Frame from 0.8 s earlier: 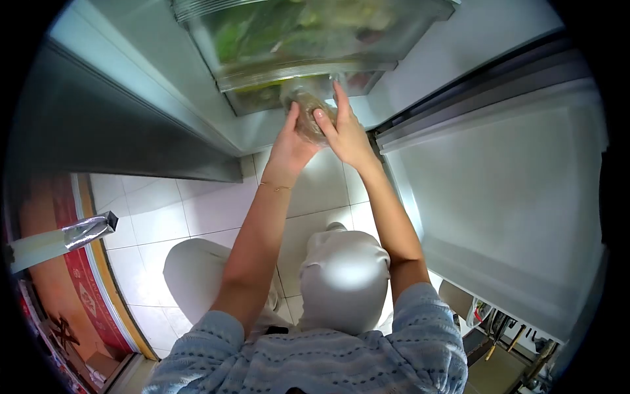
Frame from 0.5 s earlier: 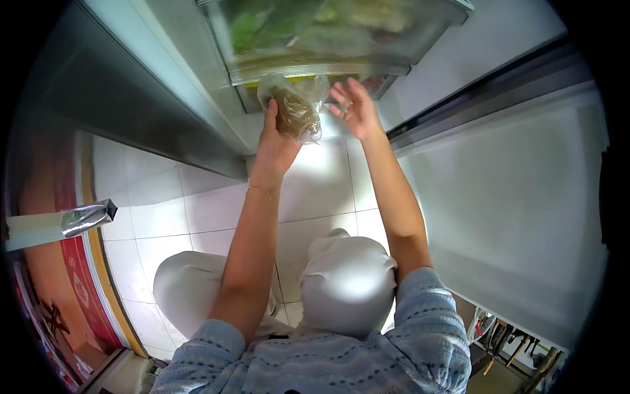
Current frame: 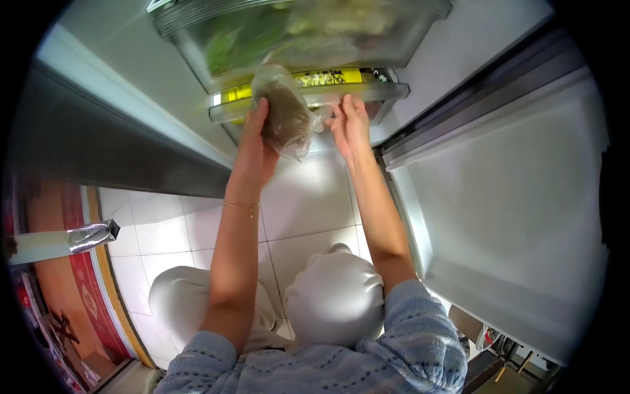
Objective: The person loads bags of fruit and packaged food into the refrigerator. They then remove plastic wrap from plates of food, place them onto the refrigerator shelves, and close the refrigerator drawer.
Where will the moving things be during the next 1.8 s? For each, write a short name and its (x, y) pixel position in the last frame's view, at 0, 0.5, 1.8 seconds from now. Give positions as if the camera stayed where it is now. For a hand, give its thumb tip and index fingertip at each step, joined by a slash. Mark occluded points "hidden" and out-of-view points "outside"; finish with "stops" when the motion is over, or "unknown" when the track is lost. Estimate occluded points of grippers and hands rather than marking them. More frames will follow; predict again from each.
clear plastic bag of brown food: (282, 112) (348, 103) (342, 104)
clear refrigerator drawer with yellow package: (315, 100) (324, 133) (321, 129)
left hand: (262, 105)/(282, 100) (356, 81)/(346, 88) (314, 154)/(319, 141)
right hand: (348, 95)/(345, 97) (358, 132)/(356, 127) (363, 127)/(359, 125)

